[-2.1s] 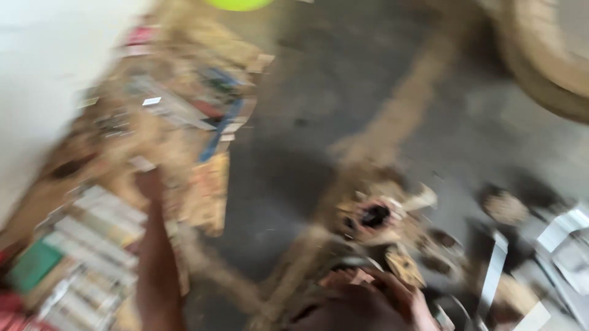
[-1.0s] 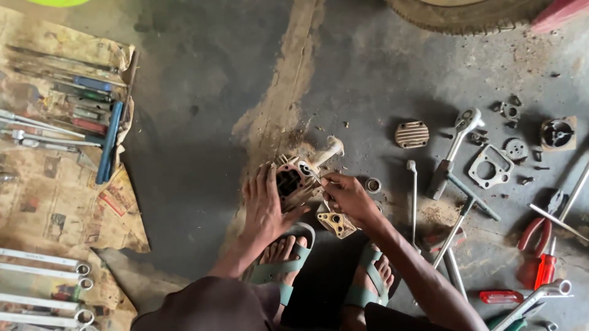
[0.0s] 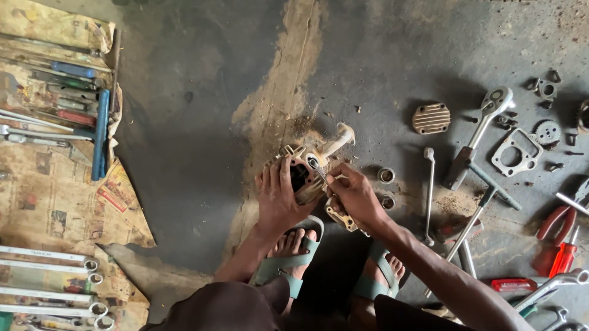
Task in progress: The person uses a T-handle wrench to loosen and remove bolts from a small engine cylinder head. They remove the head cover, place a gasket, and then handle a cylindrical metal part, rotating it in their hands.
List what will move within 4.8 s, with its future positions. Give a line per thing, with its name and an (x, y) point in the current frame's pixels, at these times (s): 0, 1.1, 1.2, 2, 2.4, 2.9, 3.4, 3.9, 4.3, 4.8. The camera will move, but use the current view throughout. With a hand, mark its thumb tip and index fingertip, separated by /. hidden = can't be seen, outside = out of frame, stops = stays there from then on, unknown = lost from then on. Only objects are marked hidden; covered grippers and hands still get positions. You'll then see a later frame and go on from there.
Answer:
small silver ring spanner: (331, 188) (337, 210) (330, 228) (302, 226) (290, 235) (274, 222) (273, 202) (286, 234) (247, 209) (248, 210)
left hand: (320, 193)/(288, 155) (275, 184)/(264, 164) (264, 189)/(259, 176) (269, 200)/(267, 191) (270, 199)/(268, 192) (278, 203)/(276, 200) (275, 200)/(280, 208) (272, 199)/(280, 210) (266, 203)/(262, 197) (275, 197)/(268, 196)
right hand: (326, 180)/(326, 182) (330, 200)/(331, 196) (323, 207)/(323, 203) (297, 218)/(296, 209) (285, 222)/(286, 216) (280, 231)/(280, 221) (302, 192)/(304, 179) (298, 202)/(299, 186) (299, 201)/(302, 184) (321, 159)/(321, 152)

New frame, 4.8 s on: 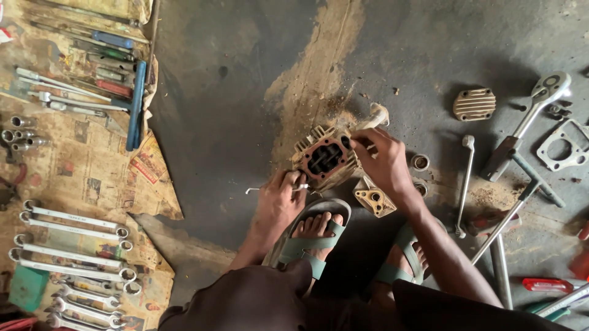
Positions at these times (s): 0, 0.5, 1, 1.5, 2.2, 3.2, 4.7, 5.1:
small silver ring spanner: (276, 189) (279, 189) (280, 189) (280, 188) (281, 189) (288, 182) (464, 219) (464, 219)
left hand: (303, 179)/(297, 177) (304, 180)/(297, 175) (304, 182)/(295, 172) (303, 181)/(295, 170) (300, 178)/(295, 172) (309, 176)/(309, 184) (328, 190)/(313, 132) (321, 156)/(298, 133)
right hand: (356, 141)/(356, 134) (352, 139)/(353, 140) (350, 140)/(349, 135) (350, 141)/(350, 134) (349, 140)/(349, 132) (349, 183)/(337, 178) (344, 200)/(352, 182) (342, 195)/(349, 181)

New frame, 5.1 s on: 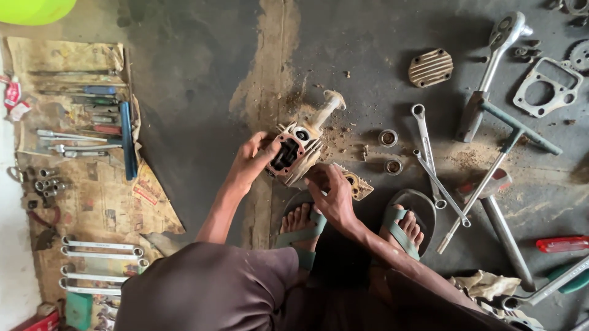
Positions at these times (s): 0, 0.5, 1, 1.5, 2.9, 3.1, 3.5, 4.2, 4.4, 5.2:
cylindrical metal camshaft with bearings: hidden (314, 170) (309, 176) (333, 184) (330, 194) (328, 195) (324, 199) (320, 200) (320, 202) (320, 208)
left hand: (277, 149)/(265, 134) (286, 151)/(278, 138) (283, 150)/(278, 140) (271, 149)/(258, 133) (331, 213)/(327, 186) (325, 216)/(323, 181) (320, 217)/(318, 189) (316, 214)/(317, 189) (325, 220)/(324, 194) (310, 217)/(319, 213)
right hand: (307, 182)/(313, 168) (303, 183)/(312, 162) (304, 193)/(319, 163) (342, 196)/(346, 179) (340, 218)/(350, 171) (340, 221)/(351, 170) (336, 226)/(344, 179) (334, 226)/(340, 180) (335, 230)/(342, 180) (328, 232)/(336, 178)

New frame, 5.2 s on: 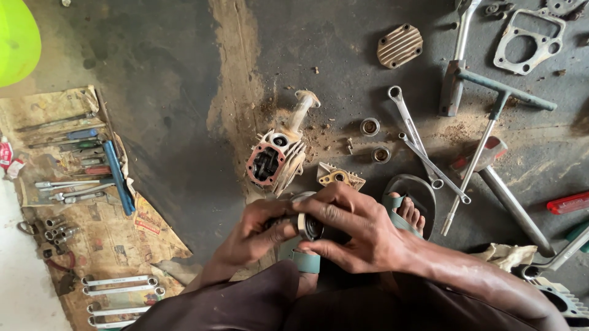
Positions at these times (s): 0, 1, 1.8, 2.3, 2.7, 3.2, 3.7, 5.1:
cylindrical metal camshaft with bearings: (299, 224) (303, 209) (306, 212) (306, 209) (304, 210) (309, 212) (311, 204) (318, 204)
left hand: (293, 234)/(305, 226) (302, 215)/(310, 217) (304, 217)/(306, 222) (307, 214)/(309, 221) (307, 216)/(312, 219) (313, 219)/(319, 212) (319, 217)/(314, 204) (323, 218)/(317, 192)
right hand: (306, 249)/(304, 195) (325, 232)/(313, 187) (327, 234)/(309, 203) (332, 229)/(312, 201) (331, 228)/(312, 202) (333, 234)/(316, 200) (334, 232)/(332, 217) (339, 229)/(330, 200)

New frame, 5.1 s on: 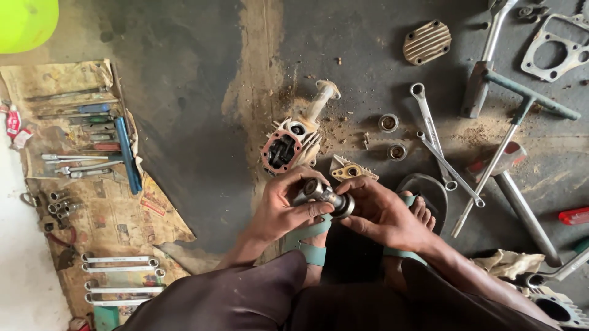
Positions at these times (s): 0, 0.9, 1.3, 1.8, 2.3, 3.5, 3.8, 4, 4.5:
left hand: (331, 212)/(326, 185) (334, 210)/(331, 191) (332, 209)/(333, 193) (333, 207)/(335, 193) (336, 213)/(335, 197) (334, 209)/(335, 192) (334, 216)/(336, 200) stops
right hand: (346, 224)/(339, 194) (347, 213)/(336, 181) (346, 213)/(340, 183) (348, 213)/(340, 184) (347, 216)/(340, 188) (348, 213)/(342, 187) stops

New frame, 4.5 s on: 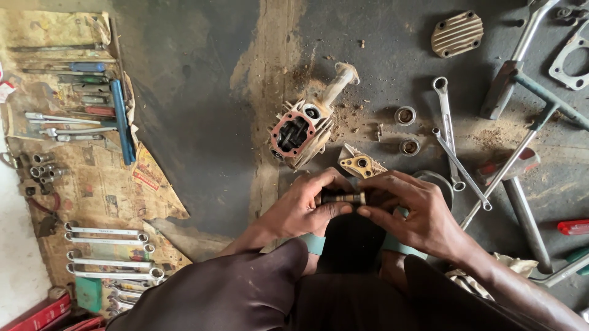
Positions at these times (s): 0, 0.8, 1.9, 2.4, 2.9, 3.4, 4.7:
cylindrical metal camshaft with bearings: (343, 199) (342, 195) (338, 188) (327, 174) (331, 180) (338, 188) (338, 193)
left hand: (352, 209)/(352, 191) (351, 207)/(349, 189) (347, 197)/(345, 184) (338, 183)/(327, 164) (340, 186)/(334, 173) (346, 198)/(344, 181) (348, 202)/(342, 187)
right hand: (367, 212)/(363, 184) (363, 211)/(356, 180) (387, 227)/(377, 210) (376, 218)/(374, 189) (359, 217)/(358, 175) (358, 207)/(362, 173) (360, 209)/(359, 179)

